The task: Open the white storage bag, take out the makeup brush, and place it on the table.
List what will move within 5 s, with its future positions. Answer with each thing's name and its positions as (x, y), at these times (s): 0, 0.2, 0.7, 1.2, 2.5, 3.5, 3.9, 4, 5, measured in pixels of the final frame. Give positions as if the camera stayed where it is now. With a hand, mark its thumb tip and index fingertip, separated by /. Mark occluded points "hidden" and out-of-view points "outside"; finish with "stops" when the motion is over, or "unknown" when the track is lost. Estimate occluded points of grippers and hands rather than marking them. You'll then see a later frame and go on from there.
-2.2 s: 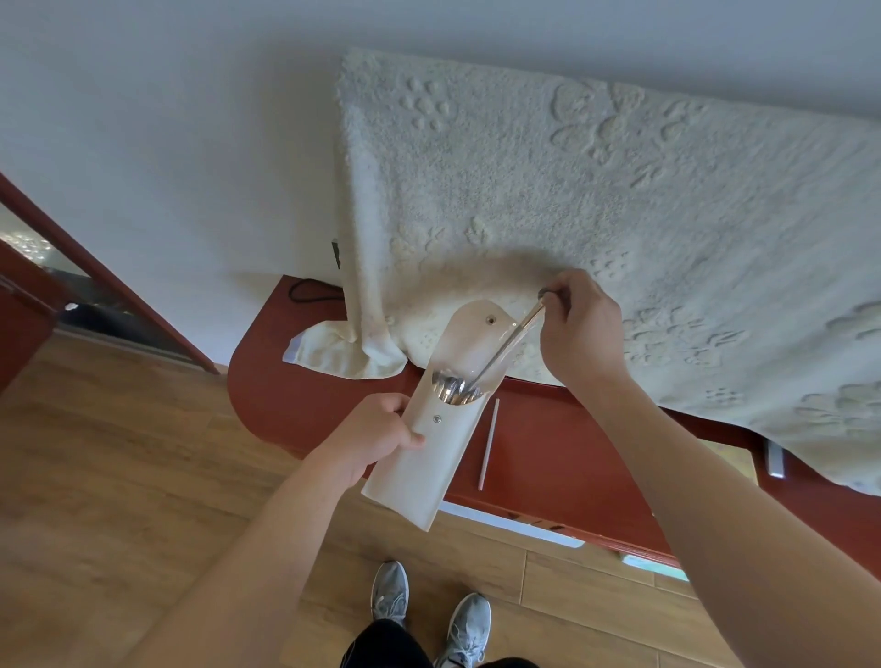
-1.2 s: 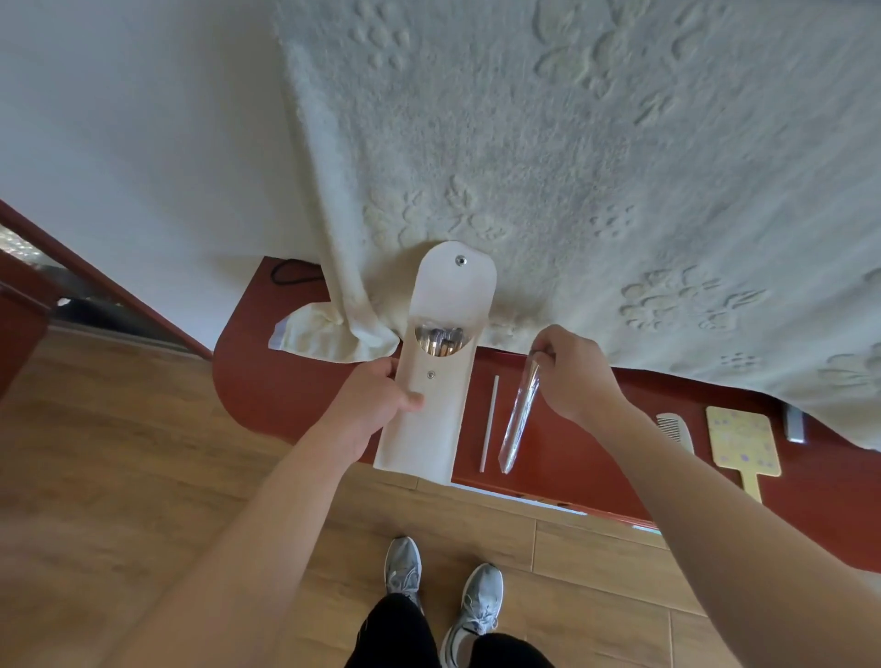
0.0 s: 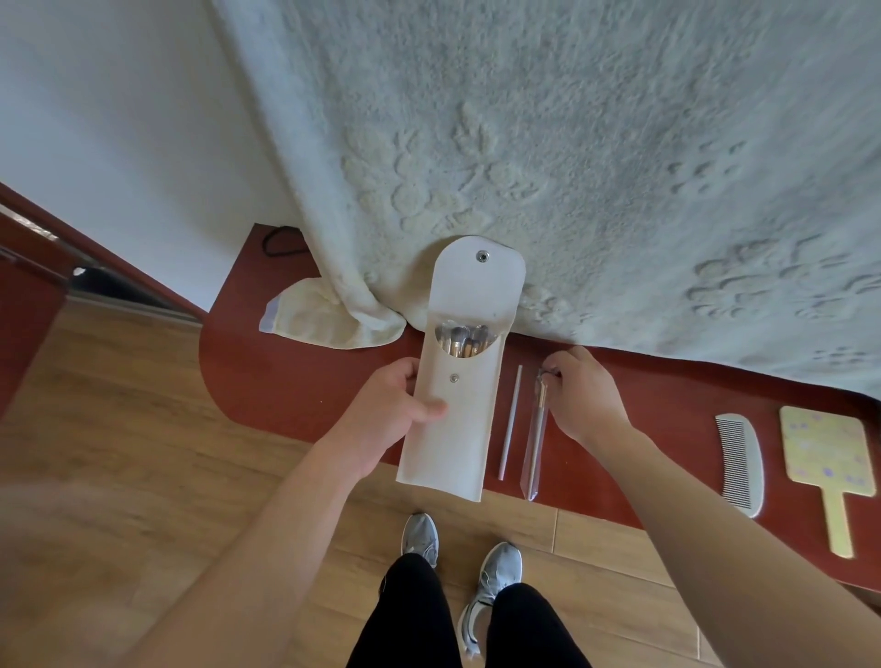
white snap-flap brush pouch: (456, 399) (456, 401) (452, 413) (465, 426) (459, 447) (432, 425) (430, 427) (429, 419) (434, 399)
makeup brush in clear sleeve: hidden hidden hidden hidden (511, 358) (526, 389) (539, 401) (531, 409) (548, 424)
left hand: (442, 412)/(446, 381) (443, 412)/(447, 381) (440, 425)/(446, 393) (454, 443)/(456, 405) (442, 463)/(452, 420) (411, 439)/(427, 396) (423, 414)/(430, 379) (427, 410)/(431, 377) (445, 344)/(446, 344)
right hand: (552, 372)/(543, 372) (553, 371)/(545, 365) (562, 368)/(554, 349) (538, 366)/(532, 339) (550, 303)/(544, 304) (583, 292)/(563, 299) (541, 314)/(515, 329) (534, 322)/(508, 337) (561, 331)/(545, 336)

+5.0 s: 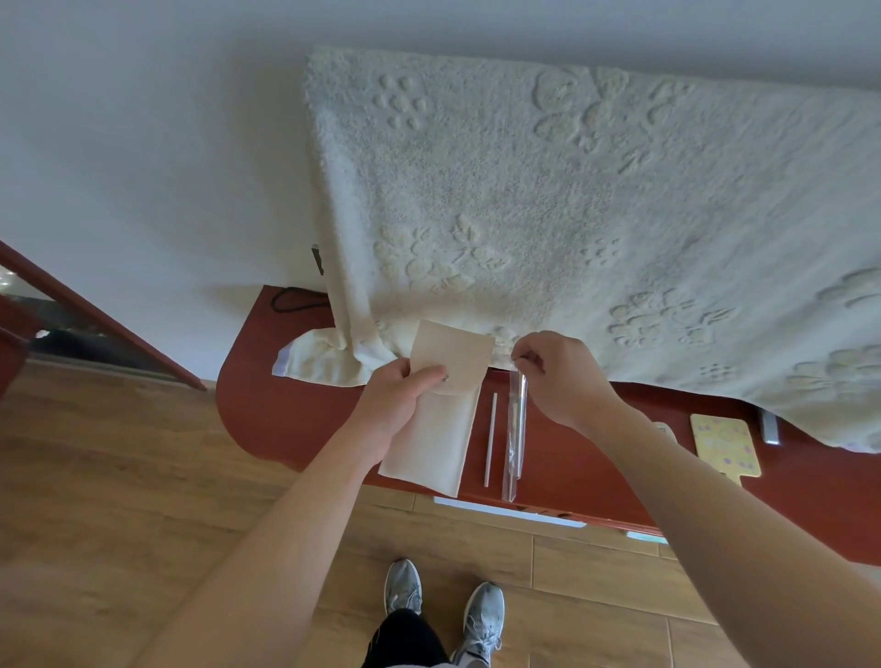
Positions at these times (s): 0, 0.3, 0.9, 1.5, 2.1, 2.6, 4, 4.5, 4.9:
white snap-flap brush pouch: (438, 410) (438, 409) (406, 425) (391, 424) (392, 420) (389, 420) (384, 404) stops
makeup brush in clear sleeve: (522, 424) (530, 429) (537, 447) (530, 447) (529, 441) (529, 439) (522, 418) stops
left hand: (446, 368)/(444, 370) (450, 367)/(444, 368) (409, 387)/(412, 392) (391, 396)/(390, 401) (392, 391)/(386, 403) (394, 395)/(381, 398) (428, 393)/(432, 378) (458, 389)/(460, 392) (450, 387)/(457, 394)
right hand: (526, 356)/(515, 361) (537, 369)/(526, 377) (546, 401)/(538, 404) (545, 408)/(538, 408) (544, 403)/(539, 400) (544, 400)/(546, 389) (449, 422)/(452, 422) (455, 434)/(457, 438) (450, 437)/(452, 440)

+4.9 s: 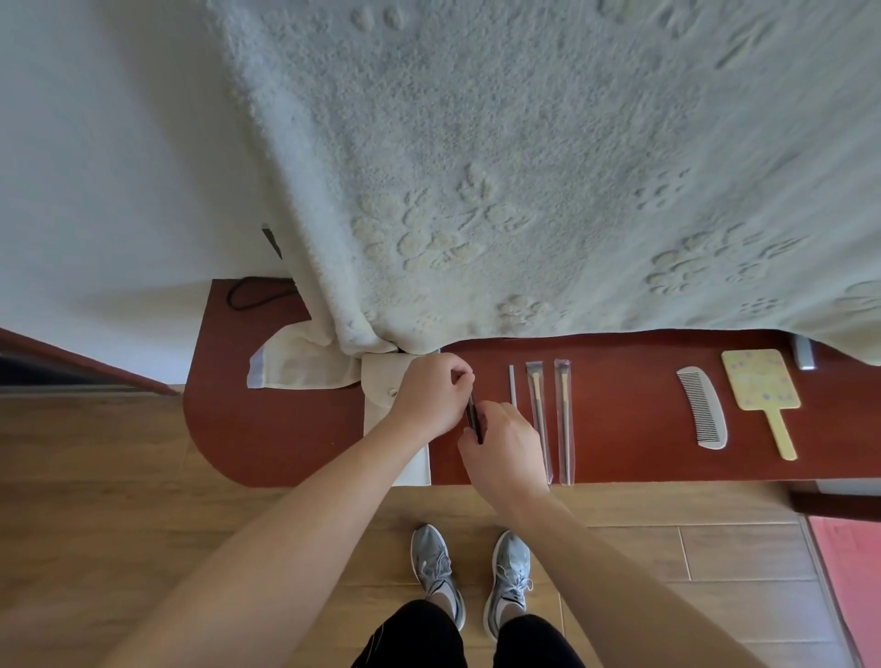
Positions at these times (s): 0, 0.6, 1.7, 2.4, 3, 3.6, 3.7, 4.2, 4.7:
dark makeup pencil: (475, 419) (470, 431) (473, 410) (489, 431) stops
thin white makeup pencil: (512, 386) (512, 386) (512, 386) (512, 386) (521, 397) (542, 423) (543, 427) (538, 423) (520, 408)
left hand: (464, 372)/(472, 379) (447, 351)/(454, 360) (459, 412)/(450, 418) (456, 411)/(448, 402) (471, 403)/(464, 392) (521, 366)/(519, 366) (520, 369)/(520, 374) (506, 370)/(508, 388) (467, 373)/(459, 373)
right hand: (474, 430)/(477, 434) (474, 447)/(475, 451) (473, 419)/(479, 423) (510, 412)/(517, 420) (525, 422)/(522, 432) (534, 436)/(535, 447) (534, 439)/(535, 451) (536, 435)/(535, 443) (525, 431)/(524, 444)

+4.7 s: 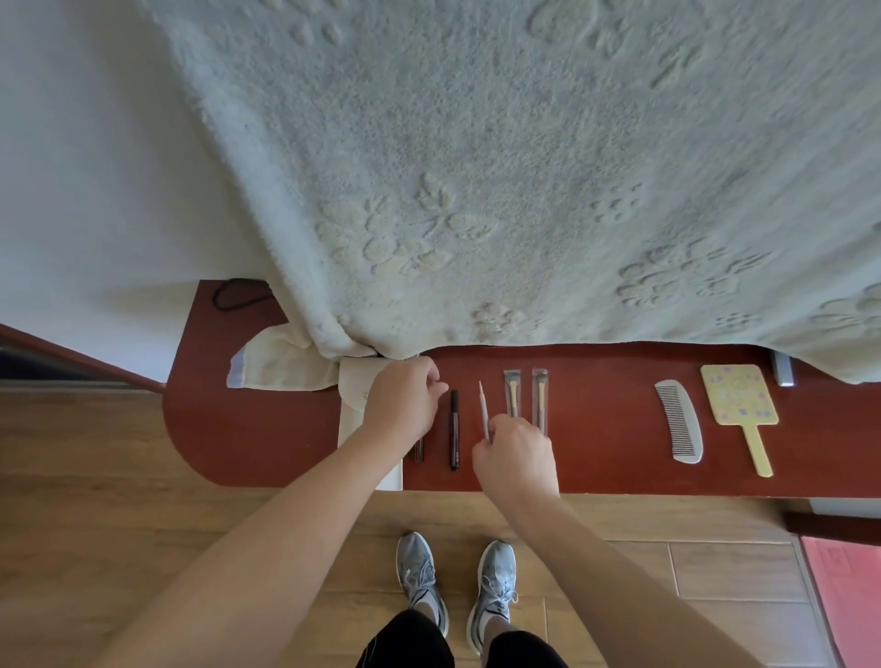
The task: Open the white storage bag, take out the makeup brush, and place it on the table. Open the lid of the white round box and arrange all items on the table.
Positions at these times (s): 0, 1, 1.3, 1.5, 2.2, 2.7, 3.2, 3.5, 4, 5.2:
left hand: (441, 380)/(434, 380) (437, 392)/(425, 391) (437, 392)/(425, 391) (437, 392)/(426, 391) (439, 391)/(428, 379) (437, 393)/(426, 372) (453, 406)/(443, 385) (471, 428)/(457, 390) (517, 454)/(509, 409) outside
right hand: (496, 439)/(494, 451) (482, 430)/(481, 434) (481, 428)/(482, 430) (482, 427)/(482, 430) (482, 426)/(485, 422) (486, 423)/(490, 409) (536, 432)/(536, 412) (580, 441)/(575, 413) (656, 491)/(656, 454) outside

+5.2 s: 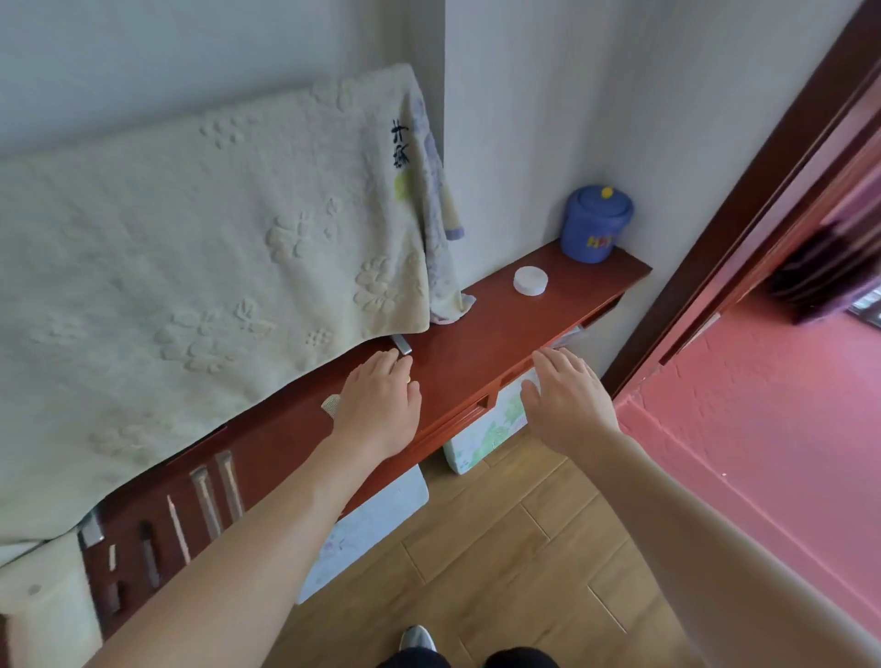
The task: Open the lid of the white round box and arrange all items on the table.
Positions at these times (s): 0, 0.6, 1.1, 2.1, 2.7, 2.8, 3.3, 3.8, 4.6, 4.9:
left hand: (412, 381)/(407, 362) (531, 309)/(520, 289) (535, 263)/(522, 251) (536, 290)/(509, 278) (540, 293)/(514, 290) stops
right hand: (531, 377)/(535, 364) (637, 313)/(632, 323) (611, 256)/(609, 252) (557, 273)/(536, 259) (551, 288)/(535, 276) (550, 287)/(535, 275) (547, 279)/(530, 269) (534, 256)/(528, 262) (529, 247)/(526, 259) (531, 248)/(528, 259)

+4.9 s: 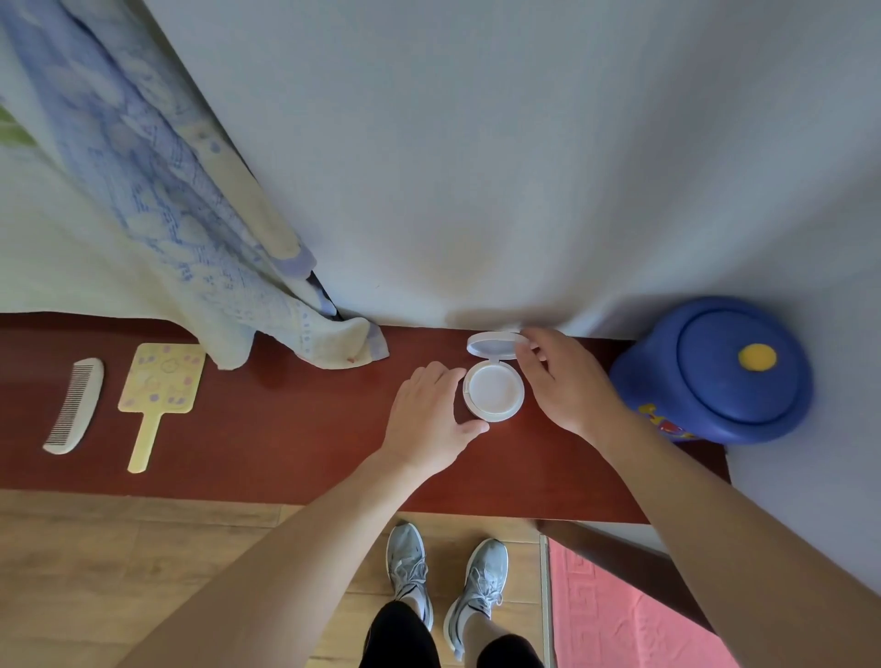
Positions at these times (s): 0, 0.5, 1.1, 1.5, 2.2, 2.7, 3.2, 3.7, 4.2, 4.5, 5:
left hand: (487, 423)/(462, 374) (459, 406)/(436, 348) (393, 378)/(387, 353) (387, 395)/(381, 375) (282, 481)/(283, 433) outside/(46, 446) outside outside outside outside outside
right hand: (521, 344)/(516, 351) (538, 385)/(545, 355) (548, 399)/(556, 355) (566, 432)/(583, 379) (554, 531)/(579, 465) (223, 535)/(273, 443) (5, 486)/(53, 411) outside outside outside outside

